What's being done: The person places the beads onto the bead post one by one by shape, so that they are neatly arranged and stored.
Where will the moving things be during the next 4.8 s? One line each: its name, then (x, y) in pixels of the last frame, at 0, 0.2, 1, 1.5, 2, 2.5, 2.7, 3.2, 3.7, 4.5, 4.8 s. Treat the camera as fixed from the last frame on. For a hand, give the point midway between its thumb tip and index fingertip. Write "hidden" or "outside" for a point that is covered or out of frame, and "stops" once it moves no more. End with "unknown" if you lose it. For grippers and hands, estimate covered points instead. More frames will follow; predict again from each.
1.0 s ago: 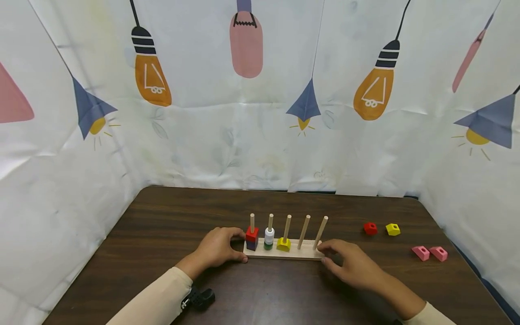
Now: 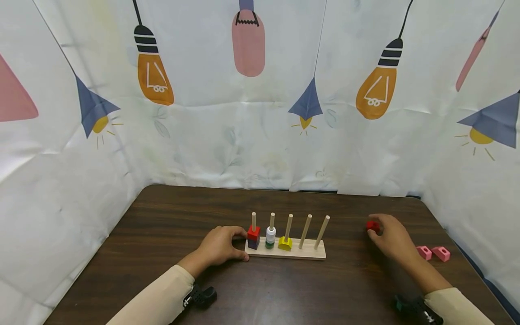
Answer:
red hexagonal bead: (372, 227) (369, 226) (346, 218) (337, 210) (327, 206) (313, 206) (308, 207) (297, 209) (291, 212) (289, 219) (288, 226)
right hand: (364, 226) (364, 228) (342, 220) (334, 212) (322, 208) (308, 208) (303, 208) (291, 211) (286, 213) (285, 218) (288, 218)

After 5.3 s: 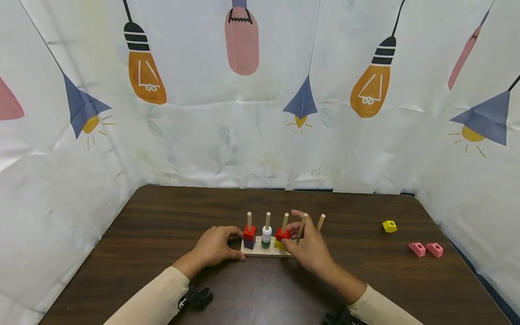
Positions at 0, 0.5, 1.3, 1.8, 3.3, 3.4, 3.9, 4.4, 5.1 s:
yellow hexagonal bead: (389, 227) (389, 227) (389, 227) (389, 227) (369, 225) (364, 225) (345, 218) (337, 207) (317, 206)
right hand: (280, 229) (281, 233) (308, 254) (349, 234) (364, 228) (359, 227) (341, 221) (333, 212) (313, 211)

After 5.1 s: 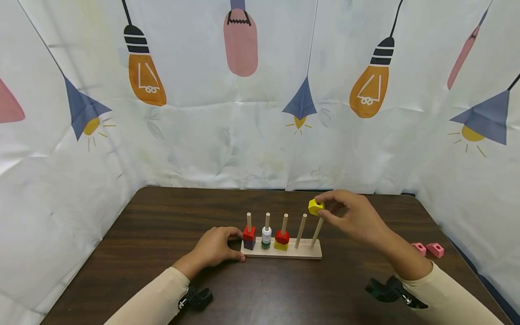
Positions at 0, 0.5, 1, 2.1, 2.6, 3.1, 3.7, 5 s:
yellow hexagonal bead: (315, 207) (303, 208) (294, 208) (285, 215) (284, 223) (283, 230) stops
right hand: (312, 211) (300, 211) (289, 212) (278, 218) (281, 216) (281, 222) (282, 228) (372, 235)

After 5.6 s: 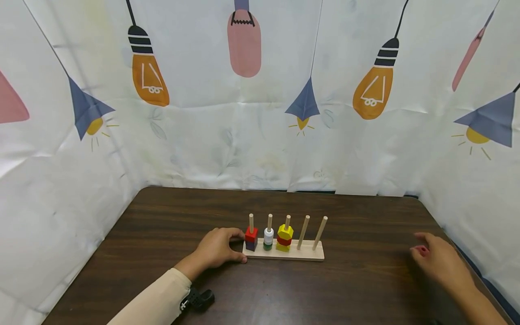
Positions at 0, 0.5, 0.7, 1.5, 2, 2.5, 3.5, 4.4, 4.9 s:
pink trapezoid bead: (421, 250) (408, 246) (399, 245) (385, 244) (353, 233) (340, 217) (312, 212) (303, 229) (299, 240)
right hand: (411, 245) (399, 245) (391, 246) (378, 245) (347, 236) (334, 220) (304, 216) (299, 229) (295, 246)

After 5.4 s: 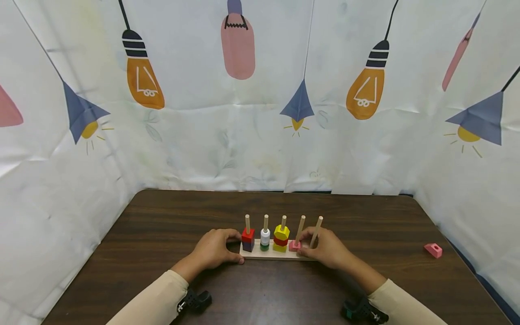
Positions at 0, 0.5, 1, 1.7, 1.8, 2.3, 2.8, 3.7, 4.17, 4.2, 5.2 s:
pink trapezoid bead: (433, 250) (433, 250) (433, 250) (433, 250) (432, 248) (429, 248) (399, 238) (352, 216) (334, 212) (333, 212) (303, 216)
right hand: (291, 250) (317, 246) (372, 239) (429, 247) (430, 249) (428, 249) (396, 238) (352, 220) (333, 216) (332, 216) (301, 220)

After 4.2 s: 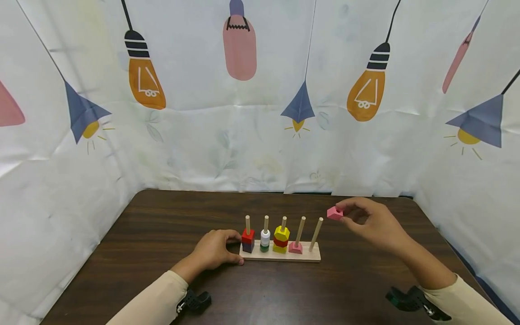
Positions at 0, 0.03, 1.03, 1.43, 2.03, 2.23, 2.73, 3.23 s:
pink trapezoid bead: (335, 213) (333, 213) (304, 217) (301, 224) (297, 241) stops
left hand: (235, 255) (235, 255) (235, 255) (235, 255) (235, 255) (235, 255) (237, 250) (222, 228)
right hand: (334, 217) (333, 217) (301, 221) (298, 227) (295, 245) (293, 248) (300, 240) (331, 220)

